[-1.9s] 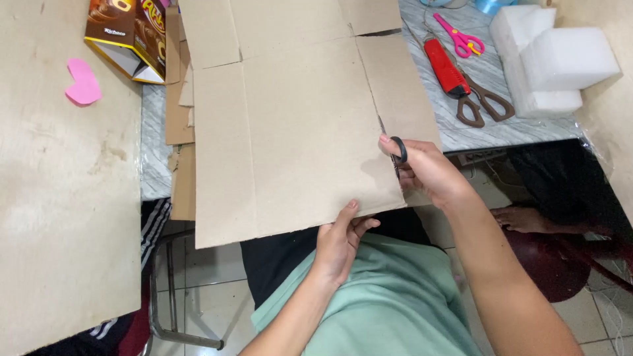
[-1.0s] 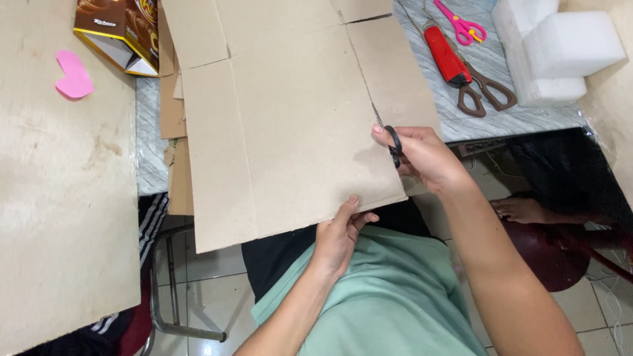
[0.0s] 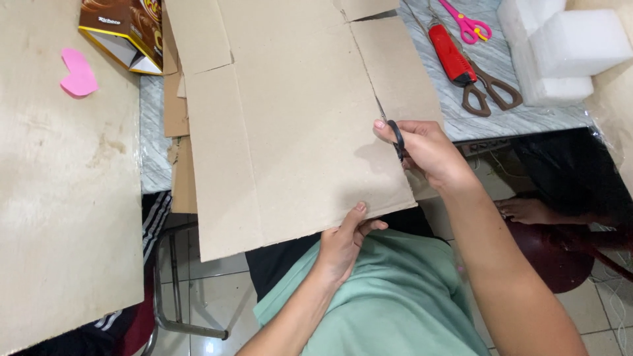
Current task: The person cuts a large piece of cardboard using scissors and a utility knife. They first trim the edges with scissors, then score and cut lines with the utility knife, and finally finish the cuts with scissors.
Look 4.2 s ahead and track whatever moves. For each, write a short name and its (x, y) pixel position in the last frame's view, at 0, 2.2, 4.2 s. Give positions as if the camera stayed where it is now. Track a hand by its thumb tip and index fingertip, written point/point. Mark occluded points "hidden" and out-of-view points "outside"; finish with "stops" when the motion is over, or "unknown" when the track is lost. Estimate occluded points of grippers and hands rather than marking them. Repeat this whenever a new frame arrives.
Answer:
black-handled scissors: (393, 133) (386, 121) (388, 122)
right hand: (380, 125)/(382, 141) (368, 112)/(374, 126) (374, 114)/(377, 127)

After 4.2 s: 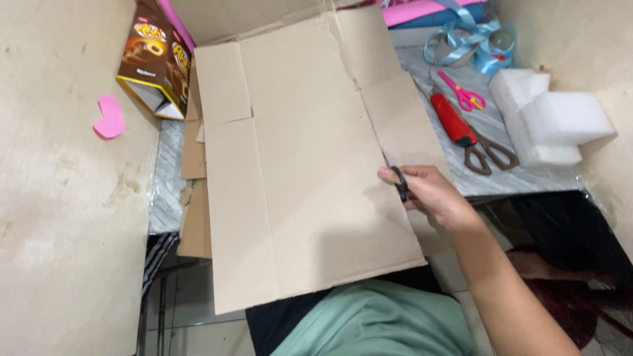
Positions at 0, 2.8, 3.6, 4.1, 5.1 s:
right hand: (383, 170)/(385, 181) (374, 173)/(375, 183) (383, 175)/(385, 192) (391, 178)/(393, 199) (380, 158)/(391, 186)

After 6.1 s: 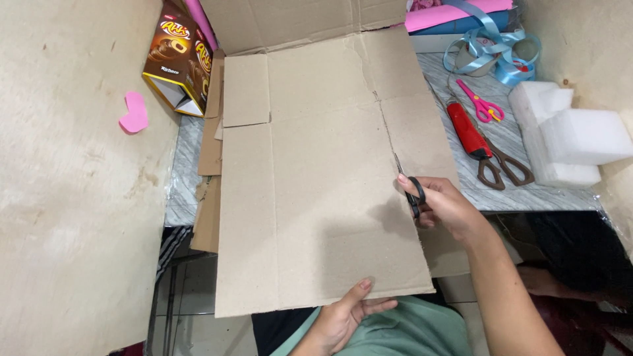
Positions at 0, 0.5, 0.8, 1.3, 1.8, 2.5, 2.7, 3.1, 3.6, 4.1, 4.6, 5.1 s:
black-handled scissors: (409, 190) (408, 188) (409, 180) (406, 175) (405, 171) (401, 169) (401, 163) (398, 157) (397, 150) (398, 153) (397, 147) (393, 144)
left hand: (368, 282)/(380, 282) (368, 283)/(379, 279) (369, 283)/(377, 272) (370, 284)/(379, 286) (369, 285)/(375, 288) (370, 282)/(383, 285) (371, 284)/(372, 293) (376, 280)/(385, 287) (374, 279)/(381, 274) (375, 279)/(378, 270) (376, 278)/(389, 289) (378, 278)/(394, 295)
right hand: (397, 177)/(413, 199) (391, 174)/(405, 192) (392, 164)/(414, 184) (389, 158)/(414, 180) (386, 157)/(393, 173) (380, 157)/(387, 170) (380, 151)/(389, 166) (377, 145)/(397, 165) (375, 140)/(396, 159) (373, 144)/(403, 156) (371, 137)/(381, 148) (367, 136)/(389, 150)

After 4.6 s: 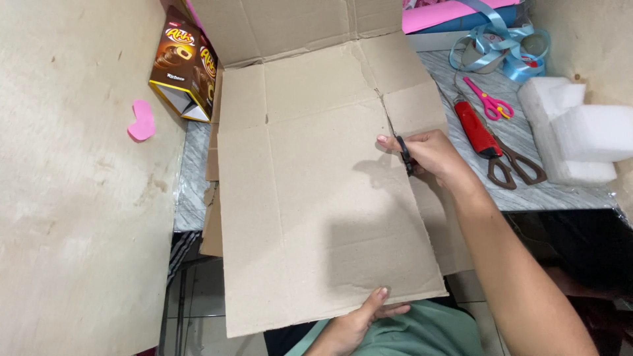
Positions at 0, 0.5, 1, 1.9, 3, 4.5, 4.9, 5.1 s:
black-handled scissors: (404, 151) (399, 148) (397, 145) (396, 146) (396, 144) (393, 136) stops
left hand: (384, 284)/(398, 294) (386, 284)/(404, 300) (387, 286)/(399, 291) (385, 284)/(391, 283) (381, 284)/(387, 288) (380, 285)/(391, 291) (381, 289)/(398, 301) (383, 290)/(403, 308)
right hand: (377, 141)/(387, 152) (373, 141)/(395, 154) (369, 137)/(402, 151) (369, 138)/(397, 154) (373, 131)/(391, 155) (366, 134)/(397, 147) (364, 127)/(394, 142) (365, 125)/(403, 140)

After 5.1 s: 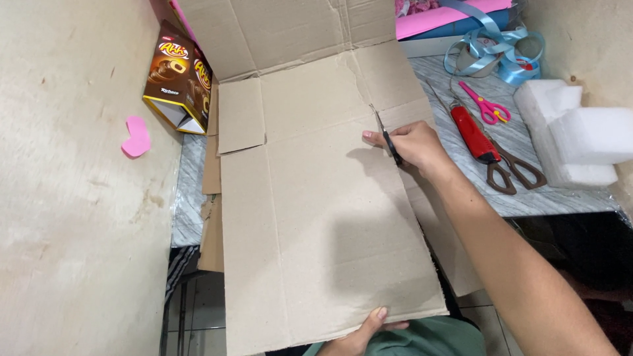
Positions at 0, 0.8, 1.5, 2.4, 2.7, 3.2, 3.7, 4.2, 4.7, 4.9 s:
black-handled scissors: (388, 141) (383, 141) (391, 147) (450, 122) (451, 117) (456, 113) (492, 68) (446, 86) (402, 136) (395, 138)
narrow cardboard strip: hidden hidden (445, 210) (445, 210) (449, 198) (447, 195) (453, 167) (317, 157) (242, 165) (238, 179)
left hand: (384, 303)/(405, 319) (383, 304)/(405, 324) (383, 305)/(389, 296) (445, 350)/(454, 340) (464, 285)/(444, 246) (459, 308)/(457, 210) (438, 248)/(459, 201) (266, 201)/(257, 186) (196, 219)/(180, 211) (200, 244)/(195, 238)
right hand: (360, 135)/(400, 149) (358, 137)/(385, 152) (364, 141)/(392, 156) (441, 141)/(463, 102) (436, 136)/(462, 98) (441, 130)/(467, 84) (478, 73)/(495, 62) (436, 96)/(445, 83) (408, 148)/(411, 128) (402, 146)/(403, 124)

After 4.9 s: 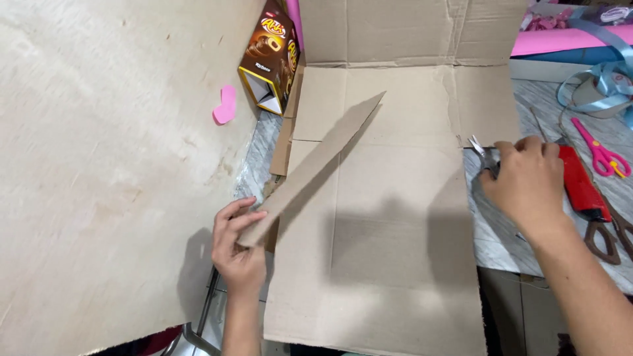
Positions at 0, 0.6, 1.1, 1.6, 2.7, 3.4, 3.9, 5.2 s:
narrow cardboard strip: (316, 166) (277, 171) (270, 167) (256, 165) (249, 182) (255, 163) (268, 162) (279, 169)
left hand: (265, 220)/(264, 213) (245, 246)/(239, 216) (238, 235)/(230, 210) (230, 244)/(213, 217) (235, 257)/(213, 233) (233, 239)/(214, 216) (245, 233)/(229, 210) (284, 271)/(282, 251)
right hand: (489, 171)/(496, 147) (300, 196)/(299, 174) (292, 195)/(293, 177) (313, 151)/(310, 165) (269, 143)/(290, 131) (277, 154)/(292, 145) (291, 124)/(297, 127) (491, 177)/(492, 165)

